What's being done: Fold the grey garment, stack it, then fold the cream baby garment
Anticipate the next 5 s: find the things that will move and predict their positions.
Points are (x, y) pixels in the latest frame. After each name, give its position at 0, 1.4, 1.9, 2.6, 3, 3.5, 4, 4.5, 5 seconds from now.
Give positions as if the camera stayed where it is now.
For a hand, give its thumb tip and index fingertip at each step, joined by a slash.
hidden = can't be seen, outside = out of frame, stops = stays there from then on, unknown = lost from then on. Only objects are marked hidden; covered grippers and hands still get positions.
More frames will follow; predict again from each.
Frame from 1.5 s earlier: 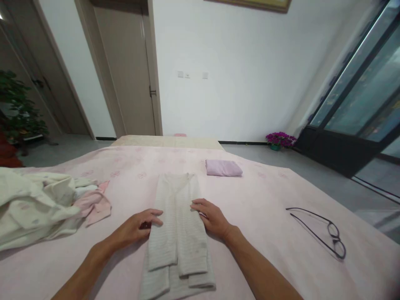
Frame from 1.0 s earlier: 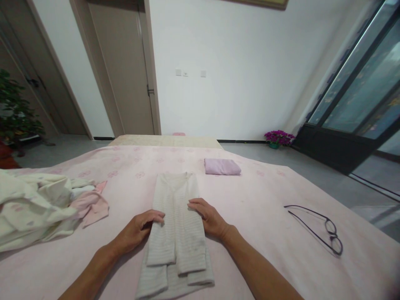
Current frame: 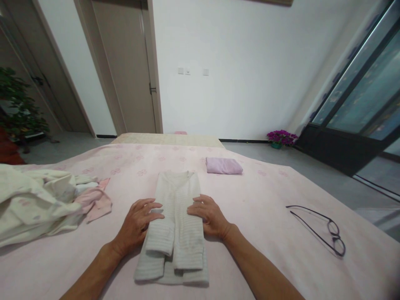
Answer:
grey ribbed garment: (176, 223) (175, 201) (176, 202) (175, 202) (174, 203) (174, 203) (172, 202) (172, 205) (171, 196)
left hand: (159, 224)/(164, 218) (157, 197)/(158, 204) (158, 204)/(156, 214) (157, 214)/(163, 199) (156, 233)/(162, 203) (147, 231)/(164, 206) (150, 213)/(157, 202) (148, 212)/(153, 205) (152, 202)/(143, 190)

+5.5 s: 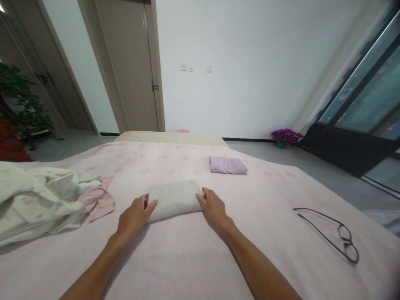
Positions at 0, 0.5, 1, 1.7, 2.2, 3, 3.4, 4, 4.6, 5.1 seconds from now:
grey ribbed garment: (176, 200) (179, 203) (180, 202) (211, 176) (229, 160) stops
cream baby shirt with purple collar: (36, 198) (36, 198) (36, 198) (36, 198) (36, 198) (36, 198) (36, 198) (20, 196) (179, 204) (177, 205)
left hand: (155, 200)/(149, 196) (162, 201)/(157, 201) (161, 203)/(161, 204) (162, 204)/(160, 200) (165, 206)/(164, 200) (164, 205)/(165, 199) (107, 187)/(99, 179) (78, 176)/(67, 167) (167, 205)/(169, 198) (147, 199)/(145, 191)
right hand: (199, 195)/(202, 189) (206, 193)/(204, 190) (190, 218)/(187, 225) (216, 176)/(218, 171) (229, 160)/(230, 156) (223, 177)/(225, 175) (210, 193)/(208, 189) (211, 192)/(207, 191) (213, 188)/(212, 185) (209, 197)/(210, 196)

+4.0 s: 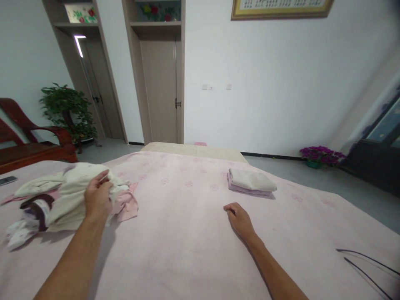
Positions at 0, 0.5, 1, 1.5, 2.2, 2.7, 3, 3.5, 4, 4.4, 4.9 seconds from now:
cream baby shirt with purple collar: (80, 193) (197, 220) (194, 220) (204, 232) (210, 241) (218, 243) (202, 238) (187, 233) (182, 230) (204, 240) (204, 248)
left hand: (117, 181)/(110, 172) (186, 218)/(187, 212) (166, 209)/(165, 201) (161, 222)/(164, 223) (179, 228)/(179, 224) (149, 220)/(141, 217) unknown
right hand: (229, 212)/(225, 210) (232, 207)/(230, 204) (227, 217)/(228, 216) (248, 198)/(245, 196) (249, 204)/(245, 202) (298, 206)/(289, 208) unknown

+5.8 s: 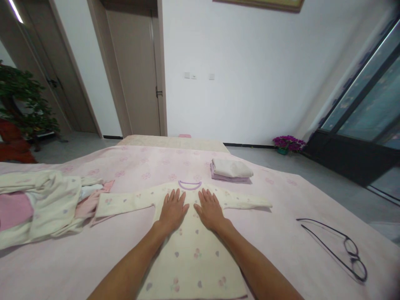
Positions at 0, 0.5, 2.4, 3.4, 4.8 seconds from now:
cream baby shirt with purple collar: (191, 238) (191, 238) (183, 238) (182, 239) (196, 235)
left hand: (187, 204)/(185, 193) (181, 213)/(181, 199) (110, 203)/(108, 201) (161, 215)/(162, 215) (168, 261)/(176, 242)

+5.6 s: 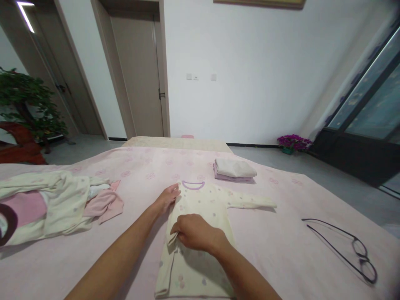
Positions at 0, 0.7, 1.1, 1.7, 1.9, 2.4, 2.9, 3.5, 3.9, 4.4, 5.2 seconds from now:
cream baby shirt with purple collar: (200, 229) (199, 229) (200, 234) (185, 222) (183, 225) (185, 227) (185, 227) (185, 227) (184, 227) (174, 225) (177, 215)
left hand: (183, 191)/(182, 186) (180, 191)/(179, 187) (180, 190)/(175, 190) (164, 180)/(162, 179) (165, 185)/(162, 179) (174, 225)/(174, 208) (175, 229)/(178, 215) (170, 196)/(181, 194) (171, 200)/(173, 192) (166, 166)/(163, 159) (197, 239)/(200, 242)
right hand: (181, 234)/(172, 237) (171, 269)/(170, 261) (207, 209)/(203, 203) (207, 181)/(208, 180) (198, 187)/(199, 179) (202, 207)/(199, 197) unknown

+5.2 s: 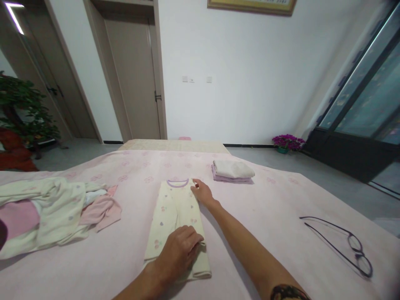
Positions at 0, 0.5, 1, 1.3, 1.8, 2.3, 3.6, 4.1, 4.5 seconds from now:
cream baby shirt with purple collar: (177, 218) (176, 220) (177, 225) (176, 228) (176, 228) (174, 226) (177, 225) stops
left hand: (198, 243)/(202, 245) (199, 267)/(205, 257) (179, 230)/(184, 226) (168, 247)/(175, 226) (158, 236)/(165, 225) (150, 229)/(153, 224) (182, 253)/(185, 252) (180, 246)/(180, 249) (177, 246)/(180, 249)
right hand: (193, 188)/(194, 182) (192, 189)/(193, 180) (184, 213)/(185, 198) (182, 233)/(181, 211) (185, 230)/(182, 214) (175, 248)/(169, 242) (188, 232)/(186, 233) stops

